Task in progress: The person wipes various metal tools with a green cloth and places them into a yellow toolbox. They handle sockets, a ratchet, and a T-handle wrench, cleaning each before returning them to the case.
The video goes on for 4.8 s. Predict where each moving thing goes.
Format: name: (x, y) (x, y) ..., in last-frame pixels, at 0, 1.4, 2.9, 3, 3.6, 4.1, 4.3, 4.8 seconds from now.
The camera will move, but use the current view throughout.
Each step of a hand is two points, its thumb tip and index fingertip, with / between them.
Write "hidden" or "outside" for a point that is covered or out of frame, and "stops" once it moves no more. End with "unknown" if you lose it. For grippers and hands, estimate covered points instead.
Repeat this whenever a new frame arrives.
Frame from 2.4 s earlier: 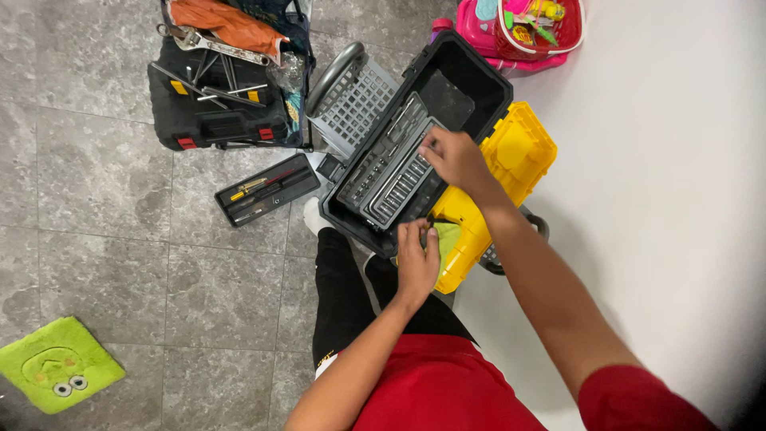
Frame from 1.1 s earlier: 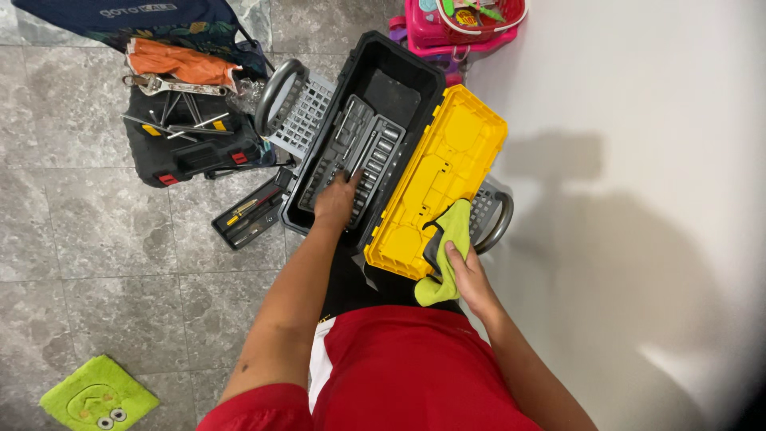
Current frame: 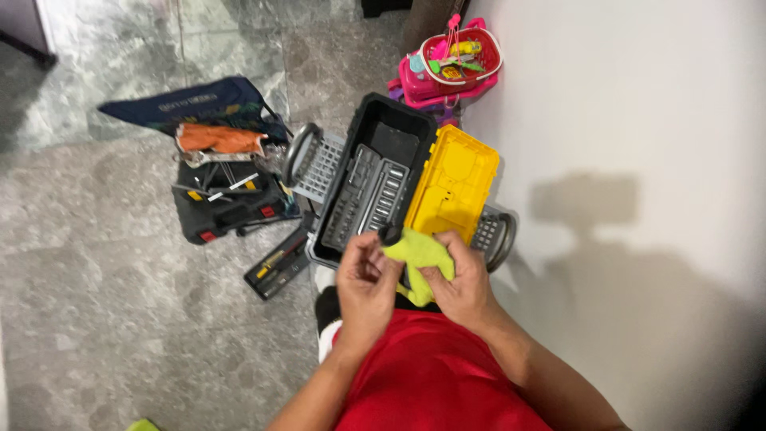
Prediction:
green cleaning cloth: (421, 257) (400, 253) (342, 300) (346, 293) (334, 280) (357, 267) (371, 269) (369, 296)
short chrome socket extension bar: (375, 249) (364, 287) (302, 289) (303, 291) (309, 293) (346, 286) (350, 287) (357, 282)
left hand: (399, 255)/(386, 239) (366, 299)/(371, 282) (285, 284)/(306, 283) (287, 284)/(308, 283) (315, 300)/(333, 297) (334, 303)/(347, 295) (346, 293)/(344, 289) (359, 292)/(360, 286)
right hand: (423, 262)/(429, 245) (398, 264)/(390, 249) (339, 325)/(367, 290) (340, 322)/(361, 292) (347, 272)/(348, 282) (355, 271)/(361, 263) (366, 289)/(373, 262) (375, 273)/(377, 260)

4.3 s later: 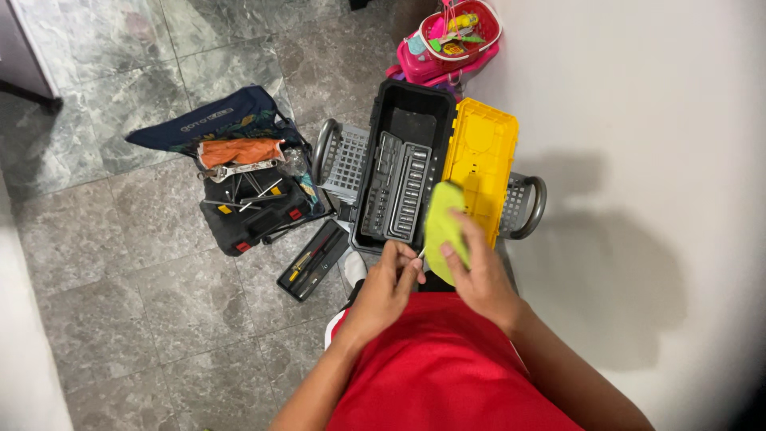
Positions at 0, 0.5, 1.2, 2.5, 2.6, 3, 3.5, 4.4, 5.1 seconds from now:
green cleaning cloth: (444, 230) (436, 262) (419, 233) (461, 208) stops
short chrome socket extension bar: (421, 253) (421, 251) (399, 234) hidden hidden (356, 213) (368, 225) (384, 253) (409, 263)
L-shaped chrome socket wrench: (383, 152) (383, 152) (383, 152) (380, 161) (383, 163) (384, 162) (405, 206) (409, 214) (414, 211)
left hand: (419, 259)/(415, 256) (425, 261)/(424, 254) (407, 237)/(410, 235) (359, 223)/(356, 217) (361, 224)/(355, 218) (364, 216)/(355, 219) (368, 225)/(378, 209) (366, 269)/(383, 243) (421, 268)/(410, 250)
right hand: (442, 249)/(444, 223) (439, 239)/(437, 228) (417, 224)/(414, 222) (378, 181)/(385, 184) (378, 180)/(384, 184) (391, 177)/(382, 184) (424, 205)/(407, 216) (421, 240)/(404, 248) (435, 231)/(417, 236)

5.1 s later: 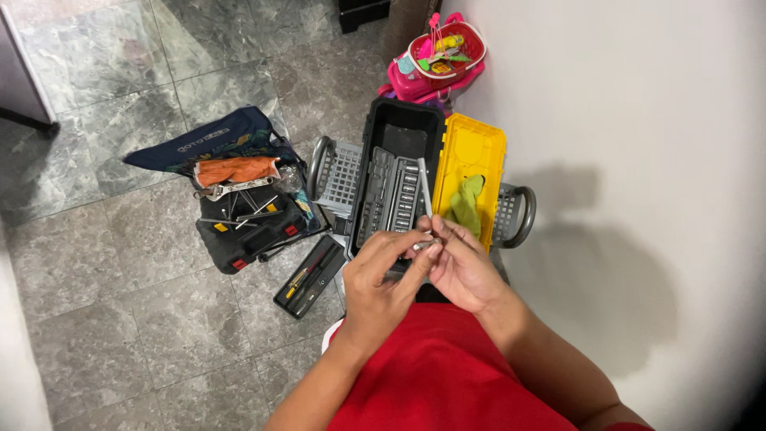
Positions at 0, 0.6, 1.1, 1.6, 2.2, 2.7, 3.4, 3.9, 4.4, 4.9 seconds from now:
short chrome socket extension bar: (421, 245) (383, 228) (373, 227) (404, 244) (400, 248) (383, 250) (408, 253) (414, 253) (395, 237) (389, 228)
L-shaped chrome socket wrench: (425, 195) (451, 195) (434, 248) (457, 239) (457, 244) (447, 240) (455, 246) (452, 258) (477, 207) (460, 219)
left hand: (433, 250)/(422, 233) (385, 232)/(397, 224) (369, 234)/(385, 219) (391, 245)/(401, 249) (390, 247)/(394, 250) (401, 251)/(400, 242) (407, 253)/(400, 259) (405, 255)/(419, 260) (391, 234)/(406, 224) (376, 226)/(384, 220)
right hand: (442, 221)/(424, 226) (462, 228)/(448, 244) (449, 263)/(445, 270) (488, 237)/(494, 251) (485, 237)/(493, 252) (481, 229)/(479, 256) (479, 249)/(483, 245) (466, 247)/(456, 272) (481, 225)/(461, 238) (443, 246)/(431, 246)

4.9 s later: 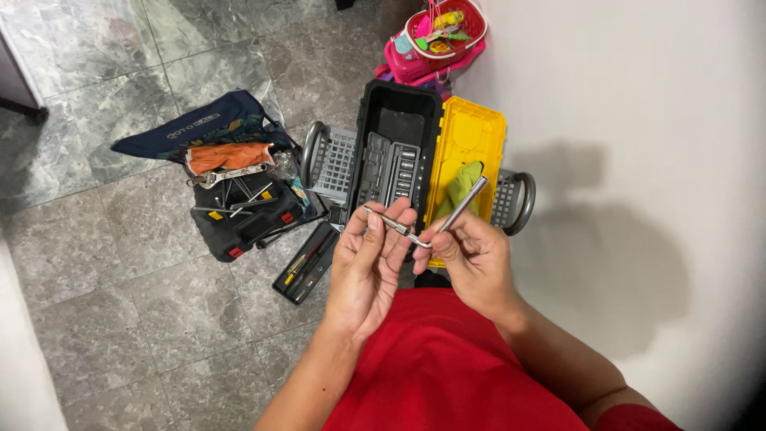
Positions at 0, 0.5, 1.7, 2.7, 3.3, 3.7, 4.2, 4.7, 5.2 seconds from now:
green cleaning cloth: (462, 190) (462, 190) (462, 190) (462, 190) (448, 199) (407, 164) (404, 208) (403, 222) (406, 233)
short chrome socket extension bar: (385, 220) (386, 225) (385, 216) (374, 206) (368, 193) hidden hidden hidden hidden
L-shaped chrome socket wrench: (458, 211) (460, 203) (412, 233) (401, 194) (374, 178) (404, 175) (397, 185) (390, 197) (381, 211)
left hand: (372, 218)/(380, 211) (372, 223)/(379, 217) (392, 222)/(403, 221) (380, 199)/(391, 211) (377, 191)/(385, 190) (406, 182)/(406, 180) (400, 208)/(405, 206) (398, 227)/(403, 241) (384, 219)/(390, 210)
right hand: (440, 238)/(429, 238) (445, 230)/(429, 234) (420, 232)/(423, 257) (407, 178)/(406, 182) (450, 175)/(457, 163) (403, 156)/(409, 139) (413, 191)/(406, 185) (399, 209)/(393, 207) (389, 231)/(394, 219)

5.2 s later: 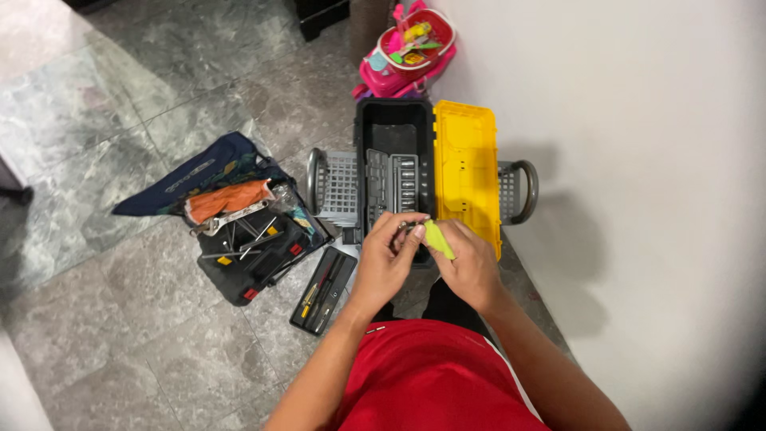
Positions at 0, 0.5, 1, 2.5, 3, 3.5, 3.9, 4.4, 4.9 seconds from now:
green cleaning cloth: (438, 239) (471, 261) (524, 236) (489, 239) (472, 239) (489, 209) (464, 190) (467, 199) (467, 199)
short chrome socket extension bar: hidden (423, 253) (457, 240) (451, 249) (443, 256) (371, 261) (366, 268) (385, 247) (394, 247)
L-shaped chrome socket wrench: (415, 223) (471, 246) (519, 215) (485, 224) (474, 230) (404, 235) (393, 236) (413, 220) (426, 212)
left hand: (420, 230)/(424, 221) (449, 238)/(453, 236) (483, 207)/(480, 202) (464, 223)/(471, 219) (458, 225)/(459, 221) (377, 237)/(383, 237) (373, 246)/(376, 250) (394, 230)/(396, 223) (406, 231)/(413, 231)
right hand: (427, 241)/(429, 229) (507, 222)/(485, 226) (546, 236)/(547, 214) (488, 226)/(484, 227) (472, 233)/(464, 234) (489, 178)/(502, 166) (460, 195)/(473, 172) (427, 221)/(424, 208) (425, 215)/(420, 205)

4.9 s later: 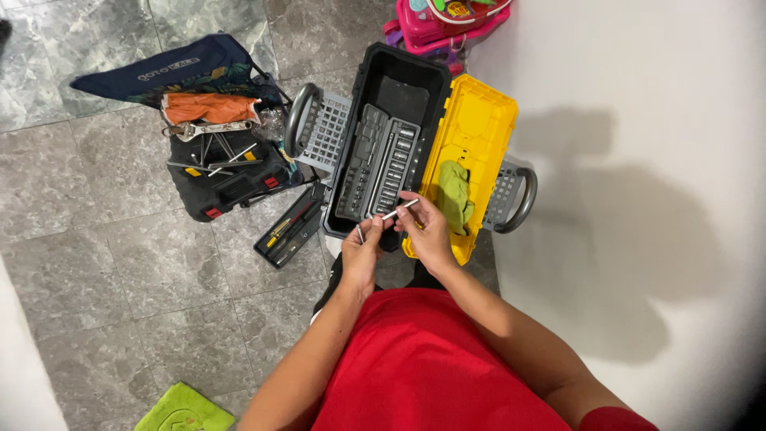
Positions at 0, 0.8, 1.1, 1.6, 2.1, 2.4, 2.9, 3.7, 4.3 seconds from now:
green cleaning cloth: (454, 196) (454, 196) (454, 196) (454, 196) (454, 196) (454, 196) (454, 196) (447, 202) (447, 255)
short chrome socket extension bar: (360, 233) hidden hidden (347, 163) (347, 166) hidden hidden (361, 219) hidden
L-shaped chrome socket wrench: (400, 210) (378, 151) (371, 144) (370, 145) (370, 141) stops
left hand: (377, 219)/(385, 220) (352, 177)/(336, 178) (358, 169)/(345, 161) (354, 170)/(346, 164) (349, 173)/(344, 166) (359, 159)/(344, 151) (357, 158)/(344, 148) (365, 221)/(373, 214) (432, 262)/(440, 253)
right hand: (400, 210)/(399, 196) (374, 147)/(381, 145) (374, 143)/(375, 138) (375, 138)/(375, 137) (373, 131)/(375, 132) (371, 141)/(373, 139) (370, 153)/(369, 150) (443, 204)/(450, 196) (448, 270)/(450, 248)

